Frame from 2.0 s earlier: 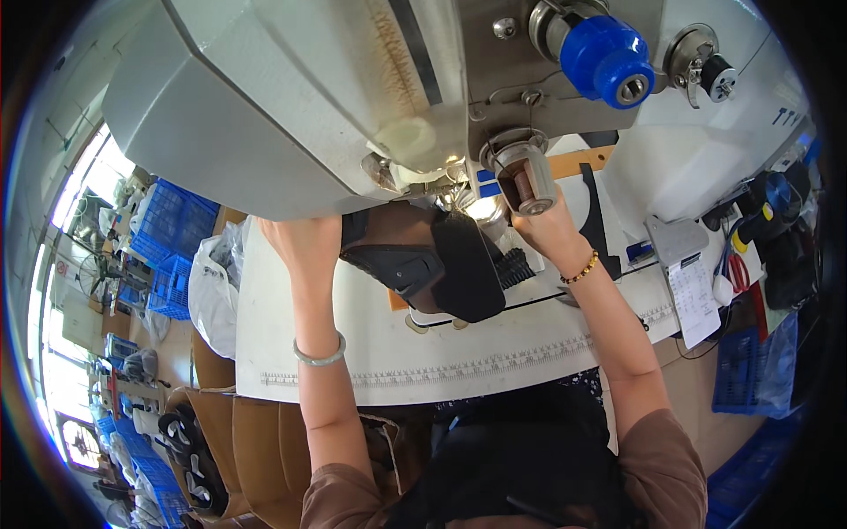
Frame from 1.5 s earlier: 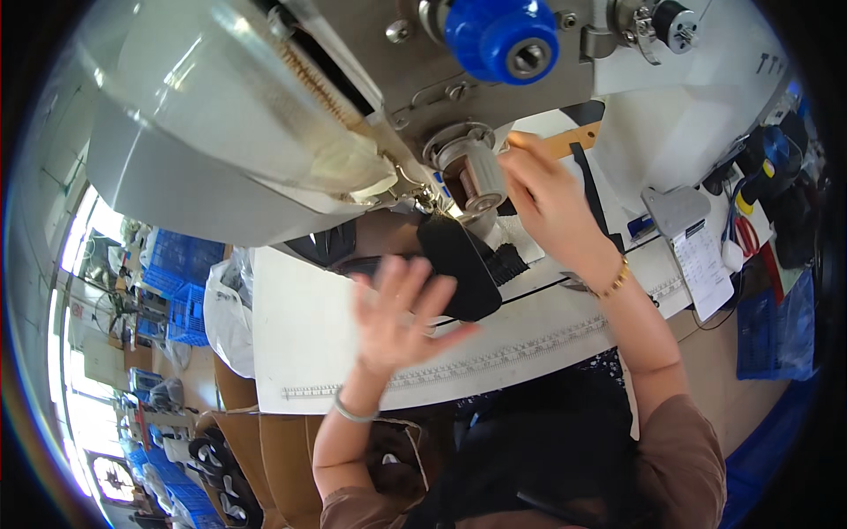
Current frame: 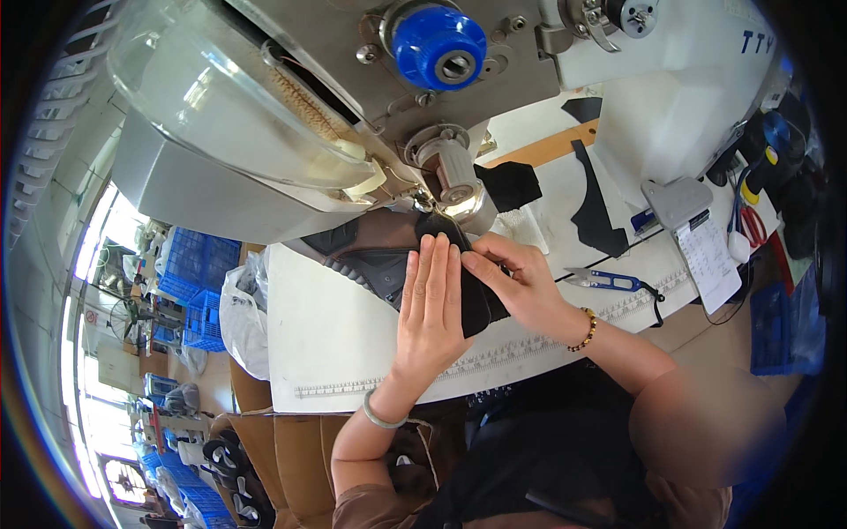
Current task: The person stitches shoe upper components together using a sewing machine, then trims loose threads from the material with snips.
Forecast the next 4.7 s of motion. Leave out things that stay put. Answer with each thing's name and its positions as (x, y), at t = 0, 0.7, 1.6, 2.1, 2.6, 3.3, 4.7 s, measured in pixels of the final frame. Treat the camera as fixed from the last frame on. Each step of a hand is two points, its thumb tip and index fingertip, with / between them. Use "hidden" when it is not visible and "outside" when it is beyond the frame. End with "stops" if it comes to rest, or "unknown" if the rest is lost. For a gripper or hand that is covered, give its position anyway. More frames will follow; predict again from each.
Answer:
brown and black boot upper: (404, 264) (396, 268) (393, 258) (397, 256) (390, 253) (397, 255) (390, 255)
left hand: (456, 297)/(448, 246) (452, 302)/(456, 250) (411, 292)/(433, 239) (417, 278)/(423, 239) (424, 302)/(431, 234) (463, 302)/(469, 301) (457, 306)/(461, 287)
right hand: (466, 261)/(479, 271) (464, 161)/(465, 176) (474, 165)/(476, 179) (475, 159)/(477, 175) (489, 251)/(487, 248) (476, 269)/(468, 273) (464, 260)/(465, 267)

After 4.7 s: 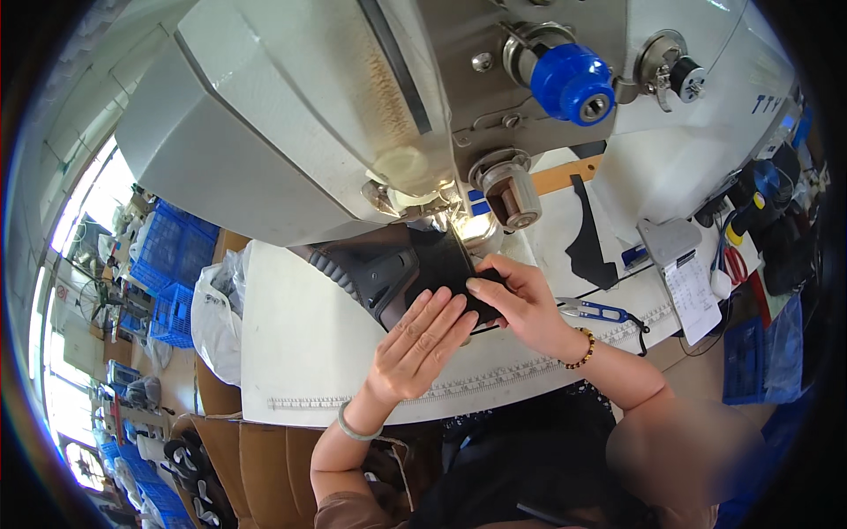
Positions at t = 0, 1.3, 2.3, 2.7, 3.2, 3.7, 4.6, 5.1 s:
brown and black boot upper: (397, 271) (399, 258) (404, 248) (399, 245) (387, 254) (365, 270) (370, 327) (374, 317)
left hand: (457, 328)/(466, 309) (454, 285)/(458, 276) (434, 267)/(443, 259) (425, 259)/(438, 246) (424, 263)/(433, 252) (423, 262)/(435, 244) (442, 284)/(417, 233) (440, 292)/(430, 229)
right hand: (471, 282)/(470, 290) (497, 273)/(492, 245) (481, 265)/(475, 246) (476, 248)/(475, 229) (476, 240)/(481, 232) (479, 220)/(498, 199) (454, 281)/(463, 305) (450, 269)/(453, 297)

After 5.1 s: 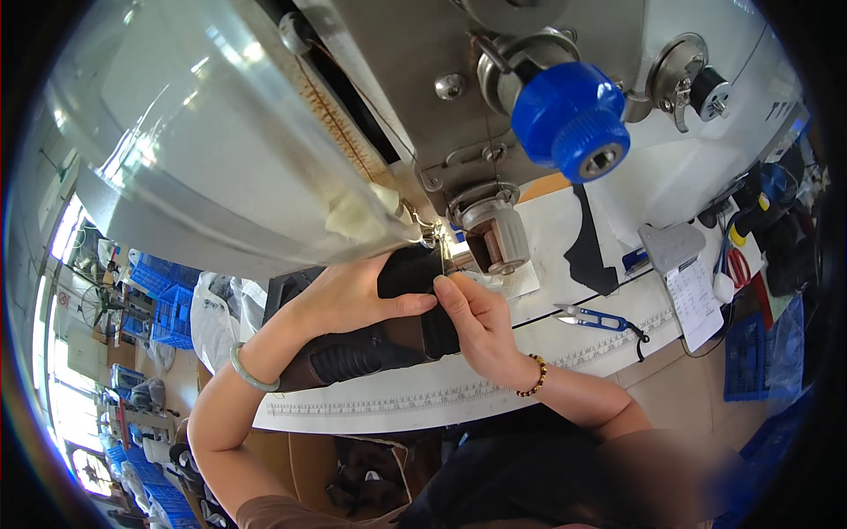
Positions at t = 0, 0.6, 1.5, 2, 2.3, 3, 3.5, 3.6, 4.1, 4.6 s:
brown and black boot upper: (364, 333) (369, 341) (366, 341) (404, 366) (403, 362) (412, 369) (443, 366) (442, 370) (450, 372) (441, 368)
left hand: (431, 307)/(421, 239) (436, 286)/(422, 250) (434, 271)/(421, 254) (441, 261)/(413, 250) (437, 274)/(418, 257) (433, 284)/(427, 268) (444, 283)/(441, 269) (443, 279)/(439, 268) (445, 279)/(440, 269) (435, 270)/(432, 260)
right hand: (440, 284)/(445, 310) (444, 263)/(444, 298) (436, 324)/(439, 314) (471, 320)/(475, 307) (473, 285)/(457, 284) (476, 284)/(467, 275) (487, 272)/(477, 265) (489, 265)/(474, 252) (492, 260)/(487, 231) (490, 253)/(519, 229)

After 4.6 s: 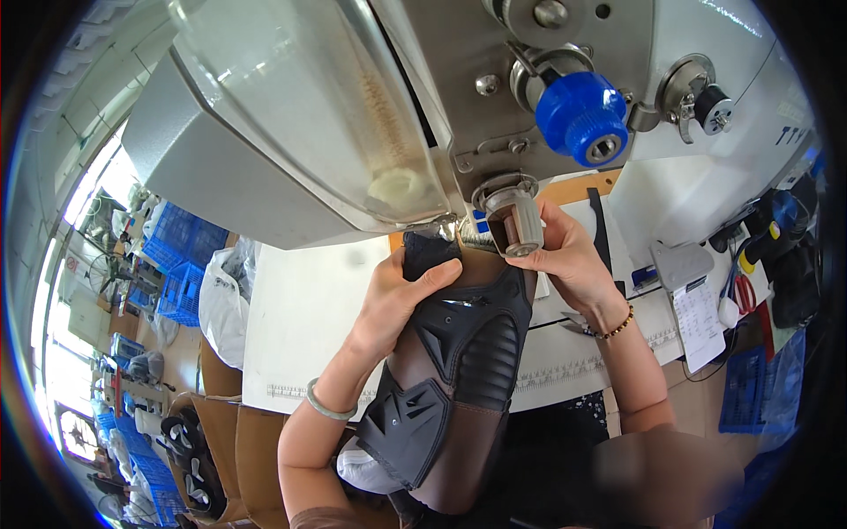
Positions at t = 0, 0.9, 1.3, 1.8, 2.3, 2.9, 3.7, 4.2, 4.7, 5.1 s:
brown and black boot upper: (447, 360) (412, 349) (388, 337) (371, 324) (364, 323) (362, 292) (369, 294) (371, 292) (373, 306) (367, 295)
left hand: (451, 264)/(448, 256) (429, 260)/(432, 246) (420, 253)/(421, 247) (409, 237)/(407, 199) (353, 187)/(357, 173) (401, 346)/(400, 314) (415, 307)/(428, 263) (432, 312)/(434, 262) (446, 314)/(442, 265) (431, 303)/(439, 261)
right hand: (505, 253)/(535, 233) (495, 255)/(536, 251) (490, 259)/(530, 264) (482, 262)/(521, 271) (474, 333)/(465, 306) (448, 324)/(445, 289) (471, 294)/(458, 272) (474, 295)/(458, 276) stops

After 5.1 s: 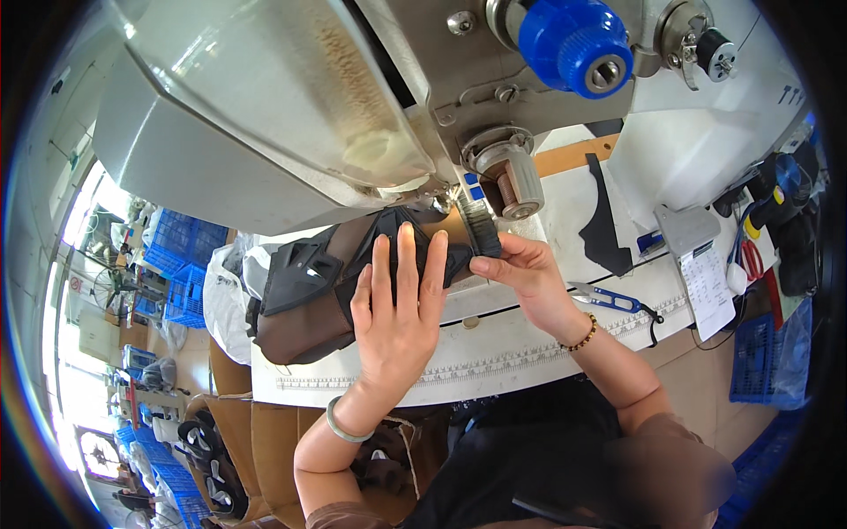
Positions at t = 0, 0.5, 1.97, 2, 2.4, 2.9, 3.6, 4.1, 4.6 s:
brown and black boot upper: (364, 278) (364, 276) (357, 268) (356, 268) (355, 269) (414, 308) (420, 291) (428, 301) (427, 297)
left hand: (431, 281)/(435, 236) (432, 278)/(440, 244) (429, 278)/(431, 224) (429, 281)/(431, 224) (425, 280)/(392, 219) (430, 292)/(422, 225) (449, 290)/(439, 240) (460, 285)/(449, 240) (473, 283)/(449, 236)
right hand: (476, 265)/(464, 251) (479, 269)/(476, 251) (476, 260)/(508, 236) (477, 260)/(508, 238) (465, 293)/(476, 268) (520, 260)/(485, 253) (475, 270)/(455, 252) (488, 260)/(465, 252) (491, 244)/(476, 250)

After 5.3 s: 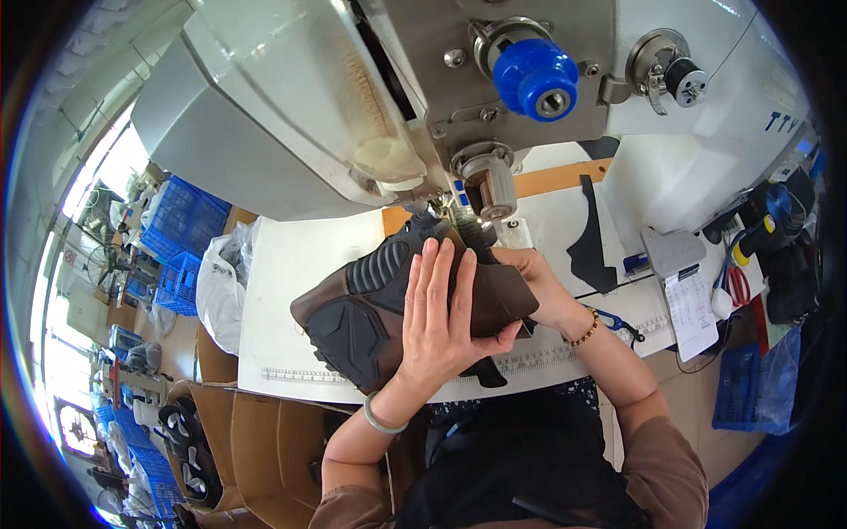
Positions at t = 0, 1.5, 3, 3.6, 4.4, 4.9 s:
brown and black boot upper: (413, 302) (409, 292) (401, 283) (403, 282) (397, 277) (394, 270)
left hand: (510, 311)/(467, 252) (501, 310)/(458, 244) (490, 304)/(461, 253) (480, 298)/(468, 251) (483, 298)/(471, 253) (474, 289)/(463, 239)
right hand: (479, 290)/(463, 274) (481, 278)/(465, 259) (481, 283)/(468, 264) (499, 281)/(479, 263) (492, 276)/(473, 273) (482, 263)/(470, 272)

